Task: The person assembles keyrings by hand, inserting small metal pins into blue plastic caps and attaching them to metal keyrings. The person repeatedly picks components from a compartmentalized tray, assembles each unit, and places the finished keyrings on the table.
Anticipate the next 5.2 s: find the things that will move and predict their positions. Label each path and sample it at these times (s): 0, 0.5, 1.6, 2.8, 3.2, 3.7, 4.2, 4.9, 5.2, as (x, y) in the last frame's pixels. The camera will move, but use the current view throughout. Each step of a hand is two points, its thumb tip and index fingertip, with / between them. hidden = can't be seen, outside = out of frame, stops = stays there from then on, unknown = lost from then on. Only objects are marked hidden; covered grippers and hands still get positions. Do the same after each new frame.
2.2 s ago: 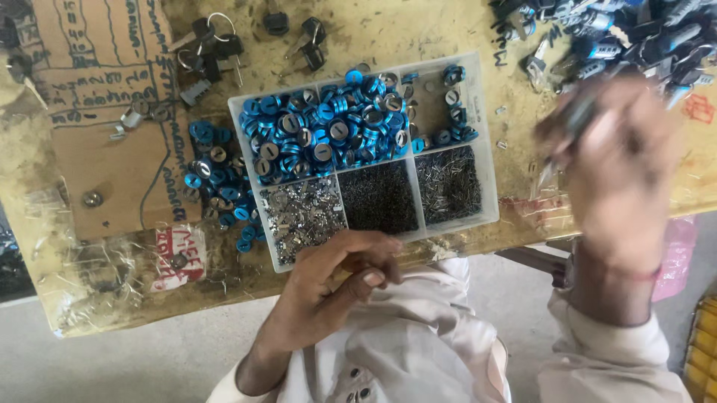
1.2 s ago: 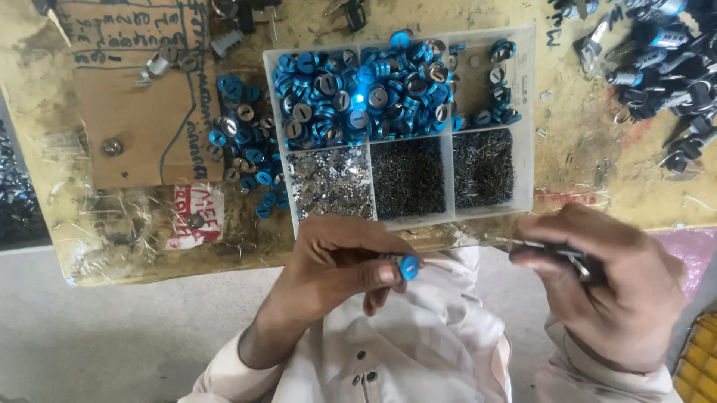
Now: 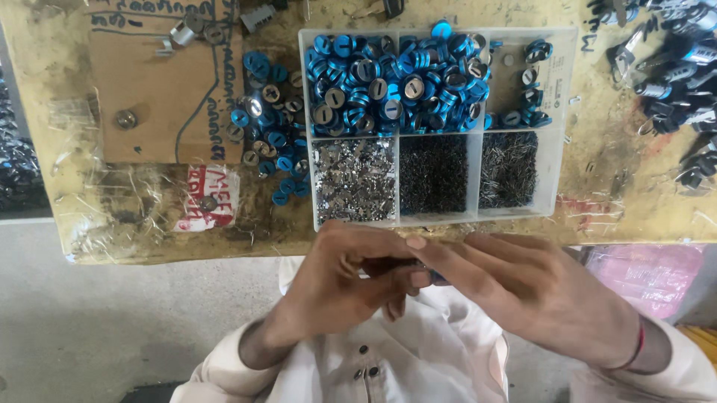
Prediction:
black-headed keys on a ring: hidden hidden hidden (705, 105) (684, 98) (687, 81) outside hidden hidden
grey metal lock cylinder: hidden hidden hidden hidden hidden hidden hidden (619, 183) (446, 241)
black-headed keys on a ring: hidden hidden hidden hidden hidden hidden hidden (661, 208) (484, 259)
left hand: (418, 275)/(429, 264) (428, 285)/(451, 265) (397, 254)/(421, 251) (399, 269)/(421, 238) (405, 262)/(424, 236) (412, 260)/(433, 235) (403, 261)/(420, 238) (420, 251)/(449, 218) (451, 254)/(462, 235)
right hand: (467, 291)/(431, 231) (487, 286)/(465, 219) (608, 162)/(580, 144) (712, 59)/outside (643, 103)/(675, 82) (698, 74)/(700, 77) unknown

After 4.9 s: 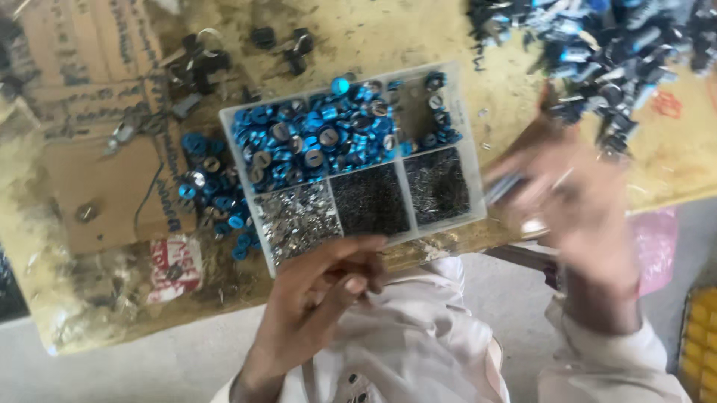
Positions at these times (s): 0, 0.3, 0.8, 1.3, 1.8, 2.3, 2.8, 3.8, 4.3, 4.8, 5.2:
grey metal lock cylinder: (504, 187) (380, 269) (382, 278) (366, 295) (360, 282) (318, 251) (184, 266) (256, 289) (298, 327) (316, 306) (368, 285)
black-headed keys on a ring: (540, 201) (410, 279) (441, 282) (476, 286) hidden hidden hidden hidden hidden (366, 176) hidden
blue slotted cap: hidden hidden (387, 276) (377, 299) (365, 281) (315, 245) (176, 259) (176, 227) (176, 211) hidden hidden
left hand: (360, 283)/(377, 247) (387, 279)/(396, 260) (384, 285)/(388, 274) (362, 301)/(372, 284) (358, 288)/(365, 269) (320, 259)/(321, 231) (177, 273)/(183, 248) (261, 297)/(268, 279) (288, 333)/(297, 317) (306, 309)/(315, 286) (363, 294)/(374, 283)
right hand: (506, 184)/(515, 142) (422, 284)/(397, 254) (433, 294)/(399, 263) (463, 272)/(454, 259) (421, 307)/(381, 269) (346, 260)/(322, 229) (204, 270)/(187, 234) (270, 295)/(240, 282) (197, 214)/(181, 203) (366, 143)/(354, 165) (386, 298)/(374, 270)

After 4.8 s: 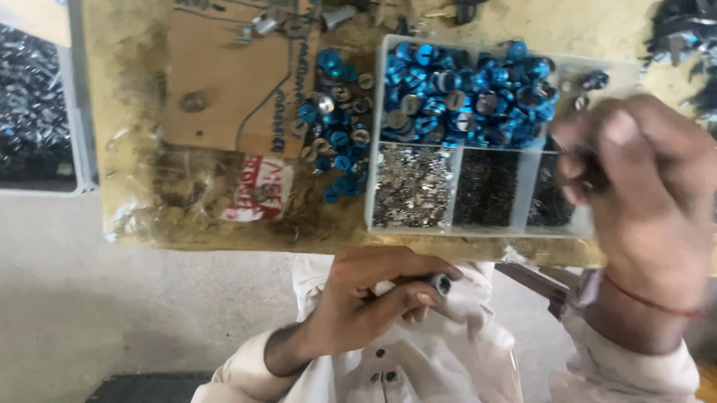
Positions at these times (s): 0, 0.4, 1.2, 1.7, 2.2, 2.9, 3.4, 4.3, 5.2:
grey metal lock cylinder: (438, 284) (480, 277) (451, 171) (498, 173) stops
black-headed keys on a ring: (592, 170) hidden hidden hidden (678, 212) (666, 186) stops
small silver metal plate: hidden hidden hidden hidden hidden (422, 213) (453, 223) (508, 241) (494, 244)
tiny dark wire spring: hidden hidden hidden hidden hidden hidden (512, 211) (510, 236) (499, 243)
left hand: (430, 285)/(448, 265) (473, 285)/(483, 277) (405, 219)/(416, 204) (412, 221)/(421, 201) (415, 206)/(415, 190) (422, 215)/(417, 203) (415, 220)/(410, 211) (500, 246)/(511, 227) (485, 247)/(496, 234)
right hand: (592, 133)/(566, 153) (500, 297)/(507, 266) (462, 186)/(468, 158) (515, 186)/(520, 167) (627, 191)/(642, 176) (517, 218)/(525, 206) (527, 217)/(529, 204) (524, 239)/(501, 234) (504, 246)/(509, 234)

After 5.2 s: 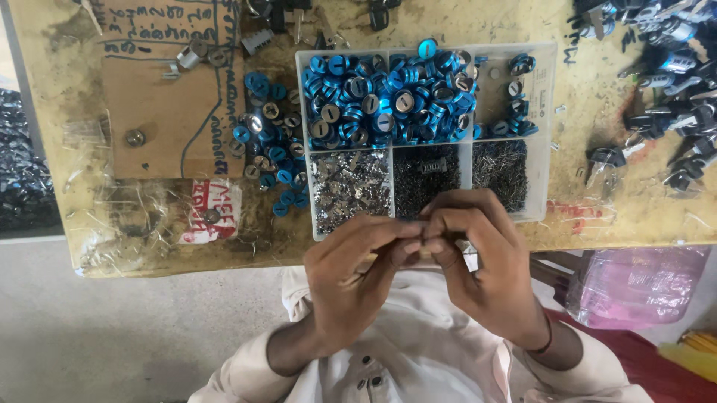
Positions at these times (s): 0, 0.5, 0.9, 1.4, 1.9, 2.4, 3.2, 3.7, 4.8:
grey metal lock cylinder: (432, 167) (432, 167) (432, 167) (432, 167) (432, 167) (432, 167) (430, 229) (434, 222) (435, 242)
small silver metal plate: (419, 237) (415, 238) (426, 239) (433, 232) (430, 231) (403, 255) (416, 245) (415, 239) (429, 241)
left hand: (410, 241)/(415, 227) (409, 242)/(414, 235) (416, 242)/(421, 235) (423, 236)/(428, 228) (416, 231)/(427, 223) (400, 251)/(404, 246) (406, 247)/(412, 241) (403, 240)/(412, 238) (420, 246)/(417, 249)
right hand: (431, 238)/(435, 226) (508, 198)/(512, 182) (500, 196)/(507, 182) (461, 236)/(471, 218) (441, 239)/(448, 224) (441, 248)/(445, 223) (449, 241)/(444, 217) (445, 239)/(428, 211) (455, 238)/(442, 221)

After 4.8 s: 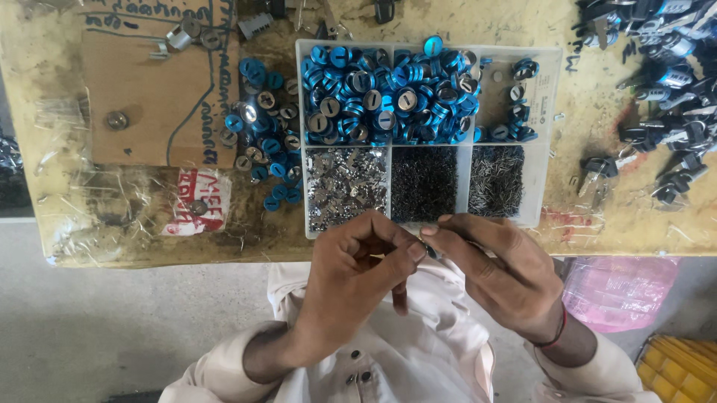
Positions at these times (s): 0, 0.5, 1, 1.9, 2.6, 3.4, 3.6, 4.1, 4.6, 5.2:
grey metal lock cylinder: (428, 247) (415, 236) (426, 247) (426, 245) (443, 237) (463, 227) (467, 225) (480, 259) (492, 292) hidden
black-headed keys on a ring: (599, 169) (599, 169) (599, 169) (599, 169) (599, 169) (638, 171) (590, 209) (482, 223) hidden hidden
blue slotted cap: hidden hidden hidden (457, 243) (460, 238) (464, 233) (468, 231) (459, 234) (499, 286) hidden
left hand: (414, 251)/(410, 254) (407, 245)/(406, 225) (413, 259)/(418, 240) (420, 265)/(427, 253) (448, 287)/(470, 269) (445, 229)/(465, 206) (447, 230)/(469, 206) (437, 236)/(455, 208) (426, 278)/(429, 228) (404, 237)/(423, 213)
right hand: (448, 244)/(438, 227) (422, 251)/(425, 211) (524, 85)/(536, 75) (472, 253)/(464, 238) (446, 295)/(470, 247) (634, 179)/(652, 169) (606, 208)/(638, 190) (504, 241)/(496, 219) (529, 251)/(492, 217) (677, 99)/(681, 93)

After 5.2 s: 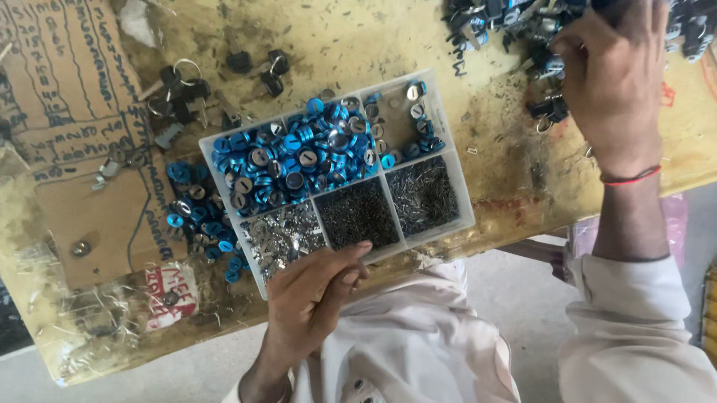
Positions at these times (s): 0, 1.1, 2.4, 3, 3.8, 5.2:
blue-capped lock cylinder with keys: hidden (396, 265) (584, 93) hidden hidden hidden
blue-capped lock cylinder with keys: hidden hidden hidden (556, 118) (535, 113) hidden
left hand: (355, 269)/(361, 244) (391, 281)/(383, 249) (369, 278)/(384, 256) (376, 278)/(388, 260) stops
right hand: (575, 63)/(575, 56) (408, 272)/(409, 243) (568, 82)/(585, 79) (566, 129)/(539, 133) (540, 126)/(548, 118) (710, 58)/(677, 64)

